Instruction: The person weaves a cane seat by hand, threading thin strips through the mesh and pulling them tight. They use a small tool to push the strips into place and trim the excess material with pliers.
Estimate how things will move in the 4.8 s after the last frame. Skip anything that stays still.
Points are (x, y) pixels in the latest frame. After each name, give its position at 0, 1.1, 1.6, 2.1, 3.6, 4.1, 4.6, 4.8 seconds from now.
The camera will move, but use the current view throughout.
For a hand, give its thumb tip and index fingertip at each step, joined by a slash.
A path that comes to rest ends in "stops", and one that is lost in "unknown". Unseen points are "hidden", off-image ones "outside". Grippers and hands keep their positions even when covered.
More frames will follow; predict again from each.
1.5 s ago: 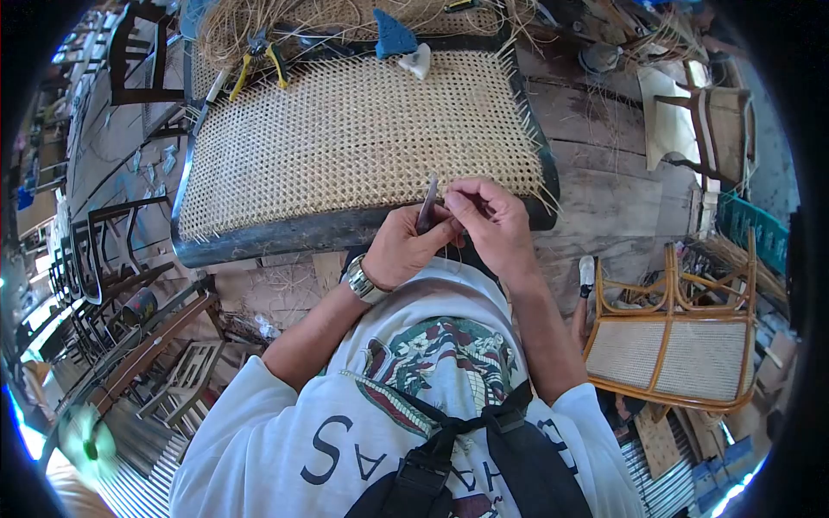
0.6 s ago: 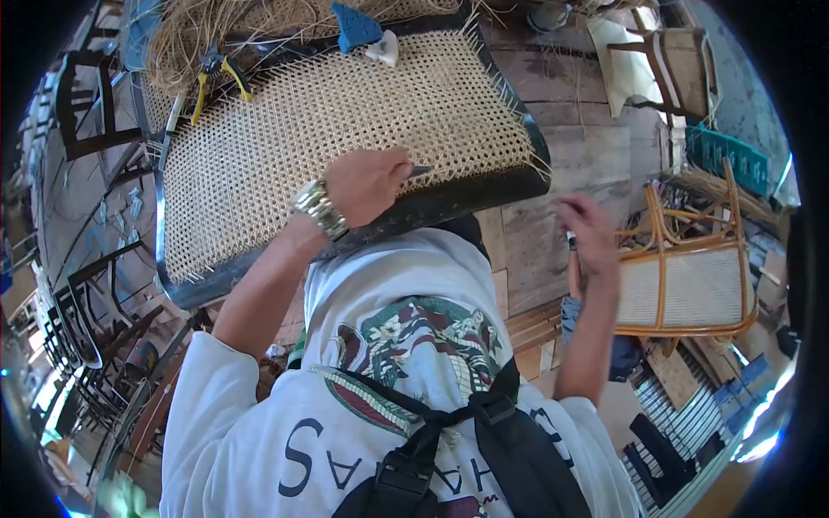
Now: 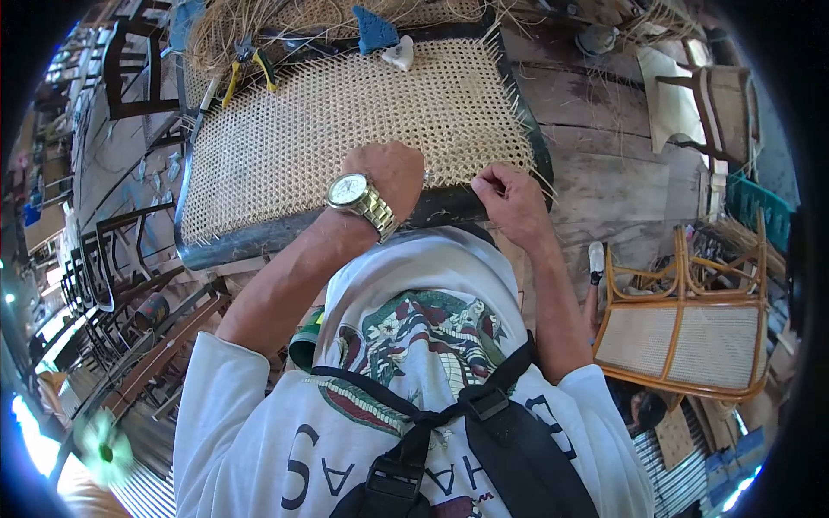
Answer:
left hand: (404, 173)/(398, 176) (424, 172)/(410, 166) (419, 182)/(409, 183) (408, 186)/(404, 188) (416, 179)/(407, 178) (414, 182)/(406, 180) (418, 184)/(405, 182) (414, 192)/(409, 190)
right hand: (478, 183)/(483, 184) (460, 182)/(465, 181) (456, 183)/(465, 180) (457, 181)/(465, 183) (450, 185)/(456, 188) stops

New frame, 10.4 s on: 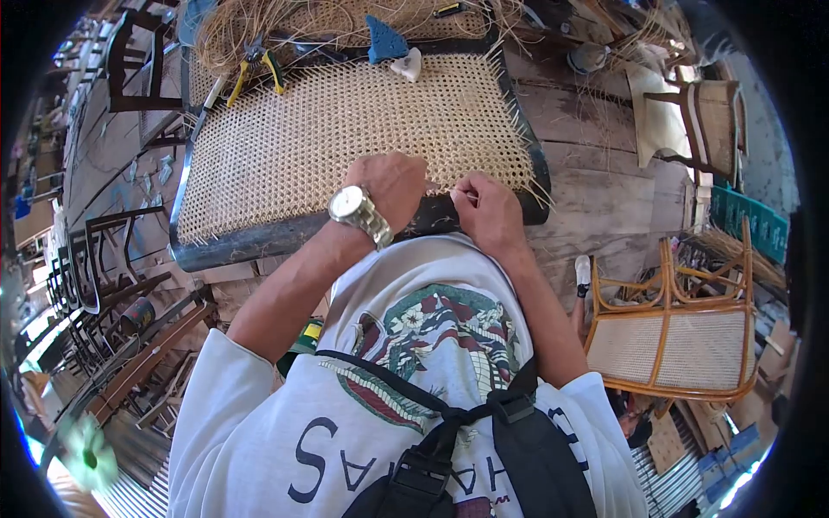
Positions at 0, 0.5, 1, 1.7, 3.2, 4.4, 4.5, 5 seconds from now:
small metal weaving tool: (429, 185) (427, 187) (428, 186) (407, 166) (405, 222) hidden hidden (407, 220)
left hand: (422, 185)/(404, 180) (419, 186)/(404, 184) (420, 185)/(403, 182) (399, 170)/(385, 170) (428, 197)/(412, 203) (421, 178)/(407, 180) (416, 186)/(403, 190) (431, 197)/(424, 211)

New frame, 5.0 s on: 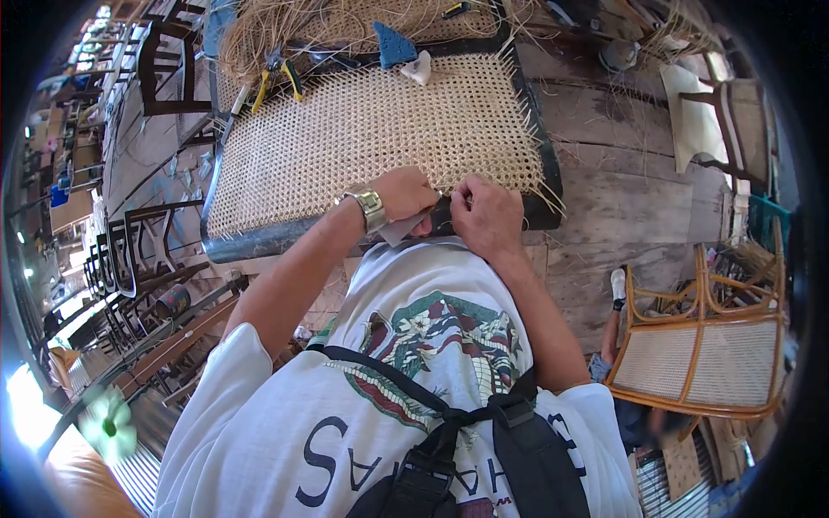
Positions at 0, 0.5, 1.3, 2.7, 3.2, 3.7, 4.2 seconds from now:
small metal weaving tool: (409, 223) (415, 232) (437, 191) (348, 207) (347, 194) (406, 176) (430, 161)
thin cane strip: (446, 197) (448, 194) (454, 194) (472, 217) (465, 199) (470, 204) (450, 166)
left hand: (433, 200)/(427, 214) (439, 195)/(433, 208) (436, 179)/(422, 185) (393, 155)/(390, 170) (349, 193)/(355, 205) (404, 175)/(399, 181) (430, 162)/(408, 165)
right hand: (457, 195)/(464, 196) (460, 195)/(466, 197) (463, 195)/(470, 201) (537, 251)/(549, 234) (435, 174)/(434, 171) (453, 167)/(462, 169) (442, 170)/(453, 172)

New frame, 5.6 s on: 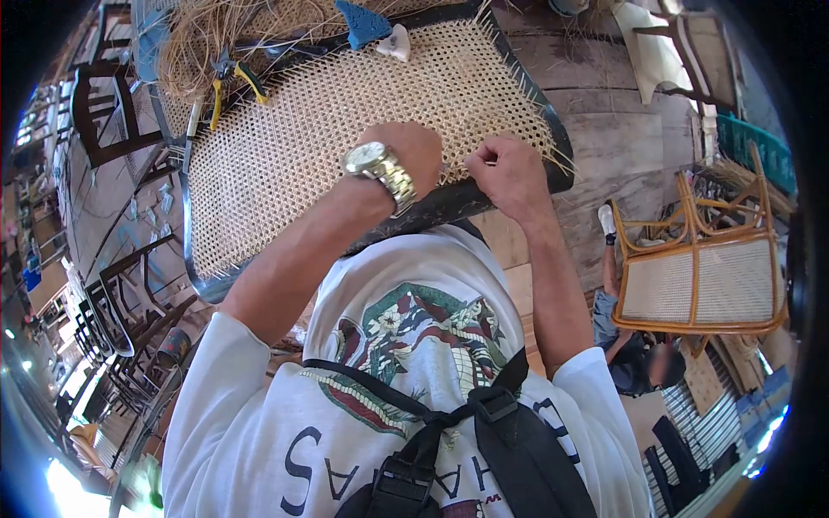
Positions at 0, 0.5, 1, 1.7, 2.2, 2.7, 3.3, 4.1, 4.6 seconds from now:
small metal weaving tool: hidden (441, 166) (447, 161) (325, 92) (355, 118) (427, 156) hidden hidden (431, 158)
thin cane strip: (477, 163) (465, 161) (469, 164) (427, 151) (437, 153) (446, 155) (487, 184) (463, 165) (449, 154)
left hand: (429, 159)/(418, 160) (441, 163)/(421, 168) (447, 162)/(419, 165) (332, 96)/(302, 114) (358, 122)/(345, 128) (416, 156)/(403, 158) (423, 157)/(416, 159) (421, 162)/(415, 165) (425, 164)/(413, 161)
right hand: (473, 159)/(484, 160) (467, 157)/(479, 159) (464, 167)/(470, 161) (433, 153)/(431, 135) (435, 154)/(437, 146) (450, 150)/(467, 151) (464, 147)/(475, 149) (458, 149)/(469, 151) (447, 155)/(459, 153)

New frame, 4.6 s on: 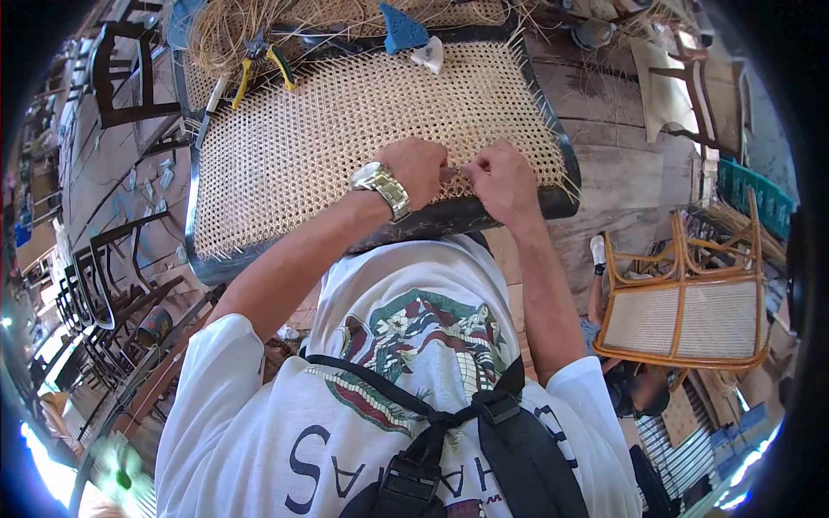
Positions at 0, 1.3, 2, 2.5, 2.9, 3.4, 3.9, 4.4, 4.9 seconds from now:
small metal weaving tool: (452, 170) (445, 149) (444, 147) (278, 55) (274, 61) (264, 63) (250, 65) (287, 41) outside
thin cane strip: (466, 168) (496, 202) (538, 243) (489, 196) (548, 250) (488, 199) (388, 132) (377, 129) (365, 109)
left hand: (446, 174)/(433, 170) (452, 166)/(427, 152) (452, 163)/(420, 155) (291, 66)/(266, 68) (291, 74)/(272, 79) (278, 77)/(258, 82) (261, 72)/(248, 80) (288, 53)/(276, 45) outside
right hand: (468, 169)/(478, 169) (512, 216)/(510, 221) (581, 276)/(587, 284) (504, 204)/(517, 225) (592, 293)/(595, 300) (469, 133)/(476, 122) (395, 131)/(400, 131) (384, 132)/(390, 130) (383, 125)/(391, 126)

